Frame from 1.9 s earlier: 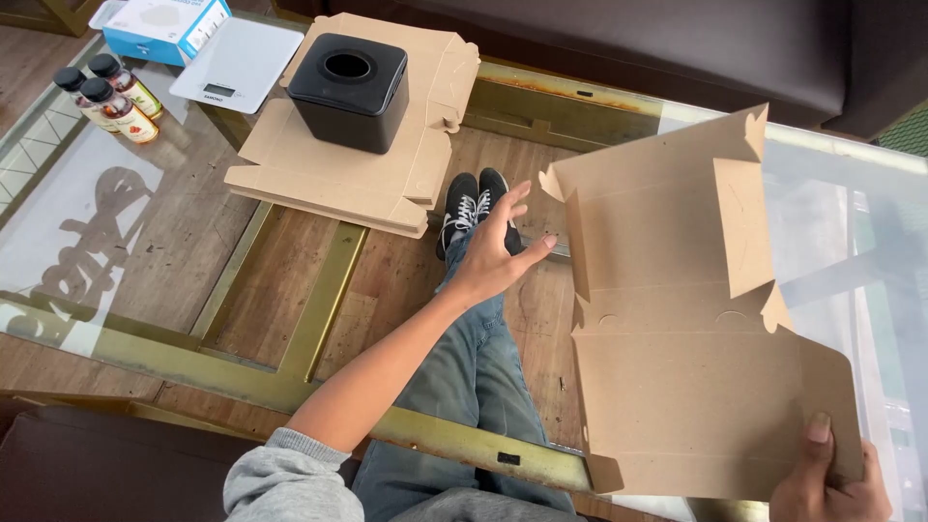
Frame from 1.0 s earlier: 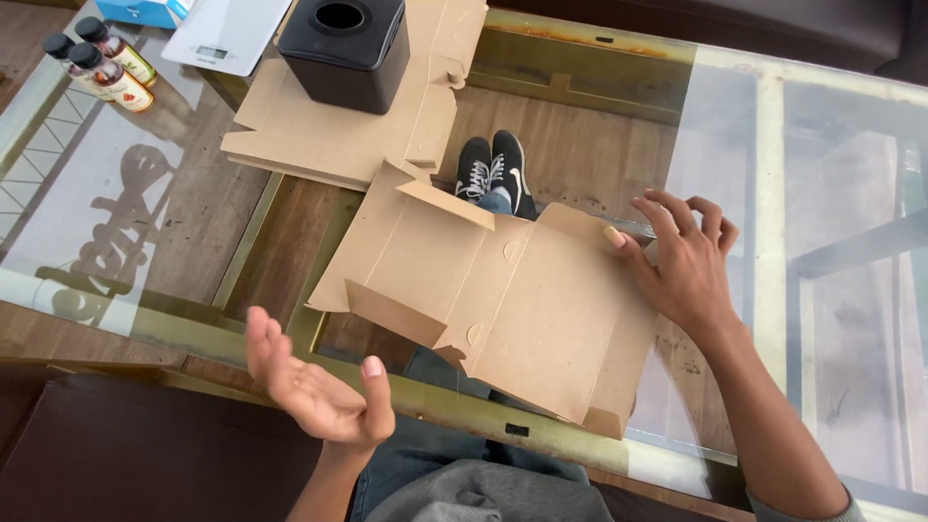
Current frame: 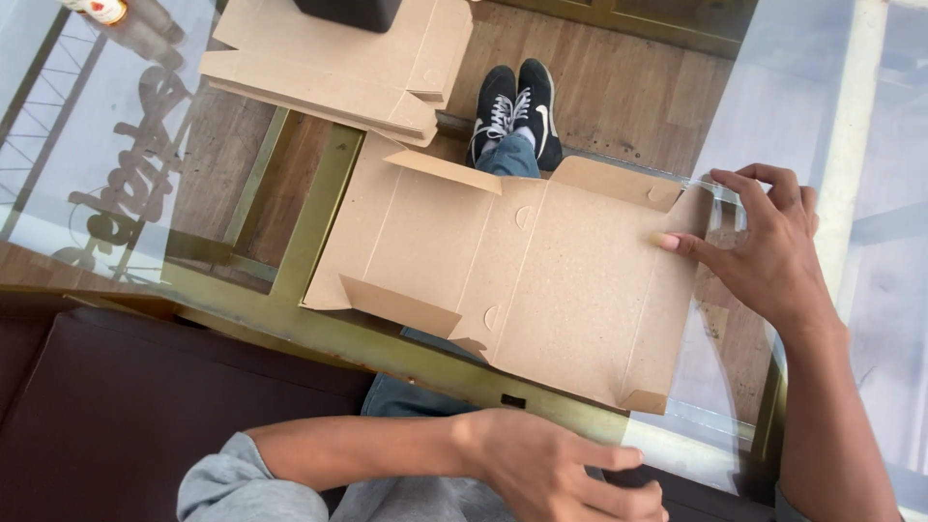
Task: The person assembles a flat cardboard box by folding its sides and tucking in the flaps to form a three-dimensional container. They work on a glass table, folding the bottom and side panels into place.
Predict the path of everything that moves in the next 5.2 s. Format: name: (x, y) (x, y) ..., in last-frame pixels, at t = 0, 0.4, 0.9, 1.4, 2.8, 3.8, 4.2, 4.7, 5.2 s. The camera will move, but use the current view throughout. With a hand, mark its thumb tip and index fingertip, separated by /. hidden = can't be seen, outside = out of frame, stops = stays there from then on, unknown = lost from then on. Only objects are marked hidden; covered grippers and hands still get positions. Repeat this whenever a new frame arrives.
left hand: (632, 516)/(662, 512) (602, 490)/(636, 467) (610, 463)/(654, 472) (604, 467)/(659, 471) (604, 461)/(655, 464) (607, 459)/(662, 461) (608, 452)/(659, 461) (601, 459)/(654, 465) (627, 453)/(643, 457)
right hand: (670, 247)/(713, 177) (661, 242)/(701, 183) (656, 229)/(687, 170) (655, 237)/(675, 182) (680, 224)/(671, 221) (681, 232)/(658, 213) (664, 236)/(683, 222) stops

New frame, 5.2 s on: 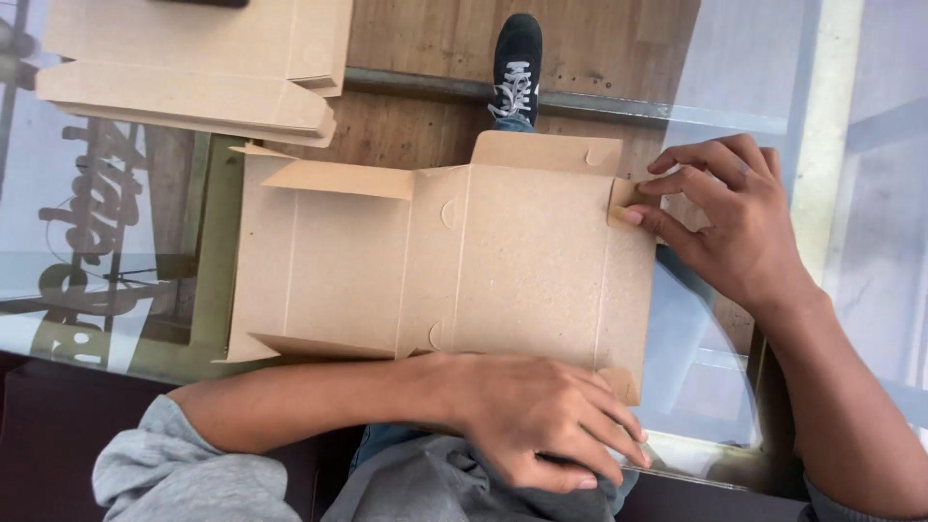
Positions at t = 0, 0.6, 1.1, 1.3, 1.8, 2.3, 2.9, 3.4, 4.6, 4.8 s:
left hand: (595, 482)/(615, 479) (617, 374)/(640, 368) (618, 279)/(627, 273) (616, 281)/(619, 269) (620, 267)/(617, 251) (605, 270)/(612, 249) (609, 272)/(620, 243) (608, 271)/(625, 241) (609, 272)/(631, 240) (609, 274)/(634, 241)
right hand: (626, 206)/(648, 192) (627, 209)/(648, 195) (636, 205)/(652, 195) (638, 204)/(652, 192) (640, 202)/(634, 186) (647, 202)/(622, 182) (643, 202)/(633, 178) (638, 200)/(642, 185) (708, 197)/(638, 190) (727, 186)/(659, 195)

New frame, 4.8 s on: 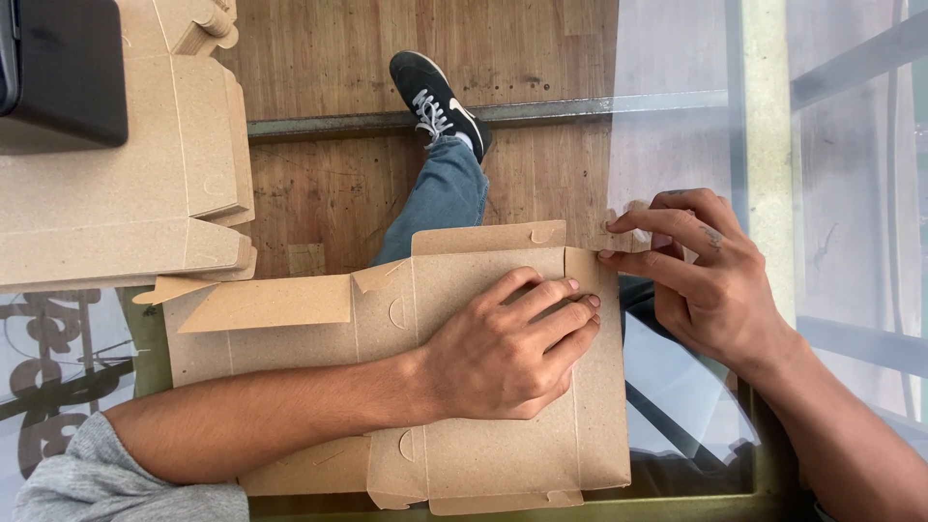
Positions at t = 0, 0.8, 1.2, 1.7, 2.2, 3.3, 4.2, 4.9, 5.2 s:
right hand: (675, 241)/(608, 259) (683, 243)/(604, 253) (661, 245)/(575, 250) (672, 238)/(603, 253) (685, 253)/(608, 261) (637, 260)/(597, 251) (654, 261)/(606, 252) (686, 259)/(636, 260) (648, 252)/(603, 256)

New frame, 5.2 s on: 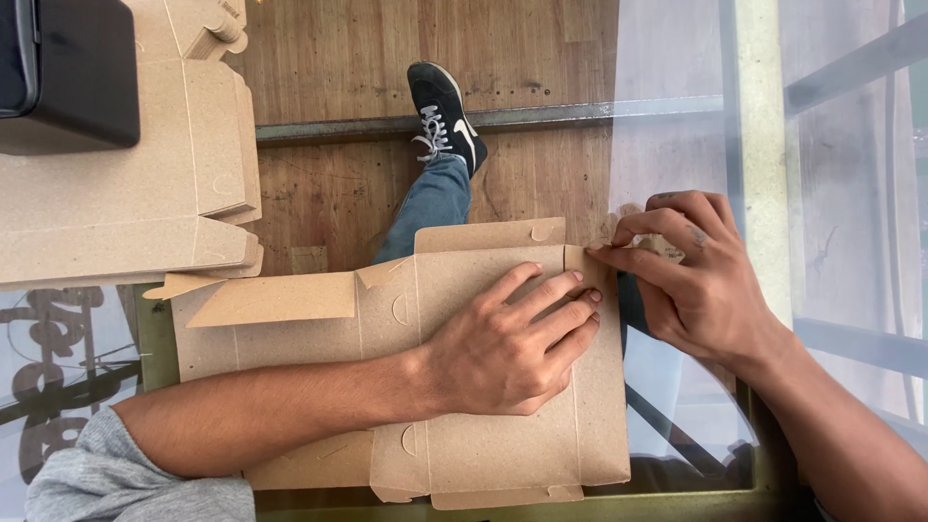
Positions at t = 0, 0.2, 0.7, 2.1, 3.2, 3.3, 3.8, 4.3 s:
right hand: (643, 250)/(600, 254) (649, 245)/(618, 258) (648, 250)/(596, 256) (648, 248)/(598, 253) (671, 242)/(610, 261) (670, 237)/(606, 259) (659, 226)/(603, 256) (634, 240)/(570, 252)

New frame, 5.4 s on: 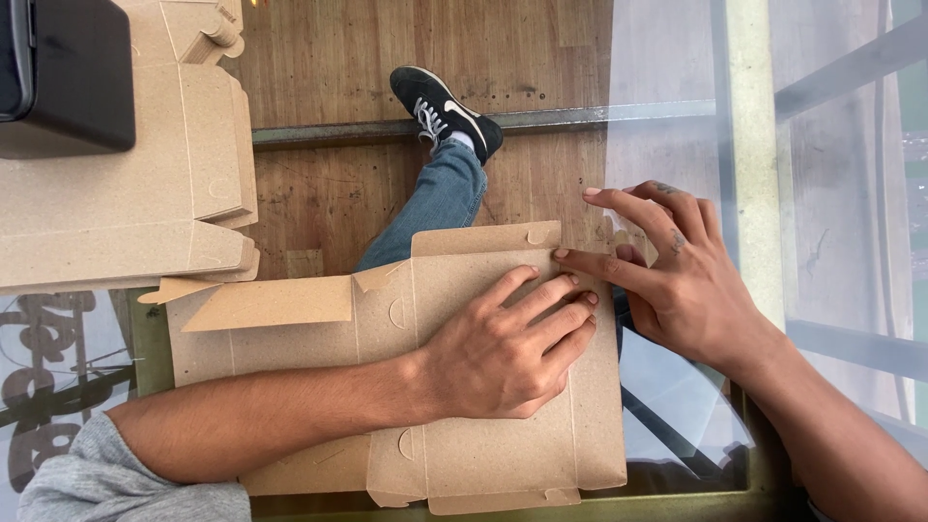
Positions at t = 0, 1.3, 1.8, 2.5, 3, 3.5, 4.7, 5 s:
right hand: (629, 250)/(560, 252) (635, 256)/(557, 248) (637, 245)/(580, 253) (632, 254)/(574, 256) (634, 252)/(593, 258) (636, 254)/(585, 261) (656, 256)/(570, 259) (659, 256)/(574, 257)

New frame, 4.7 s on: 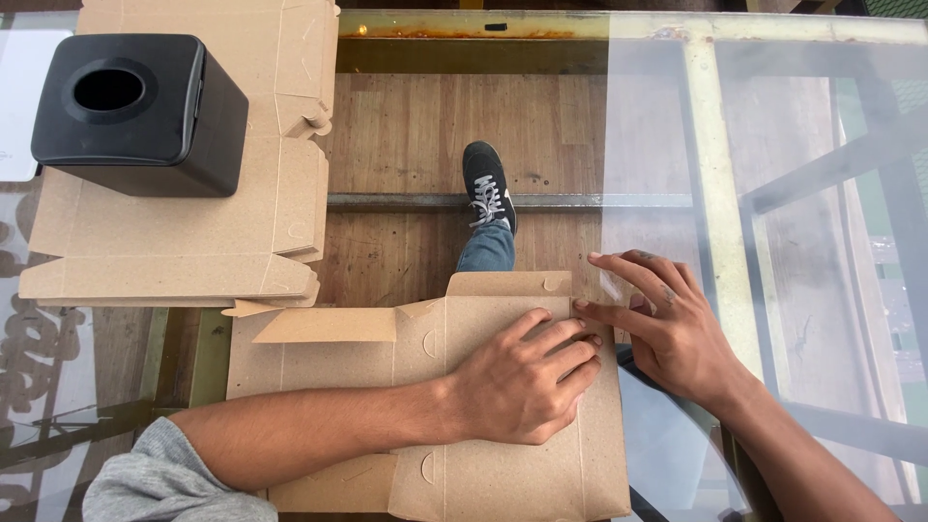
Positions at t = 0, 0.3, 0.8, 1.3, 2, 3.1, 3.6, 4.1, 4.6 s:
right hand: (651, 308)/(580, 306) (654, 308)/(584, 305) (643, 296)/(597, 303) (648, 301)/(598, 309) (636, 306)/(585, 310) stops

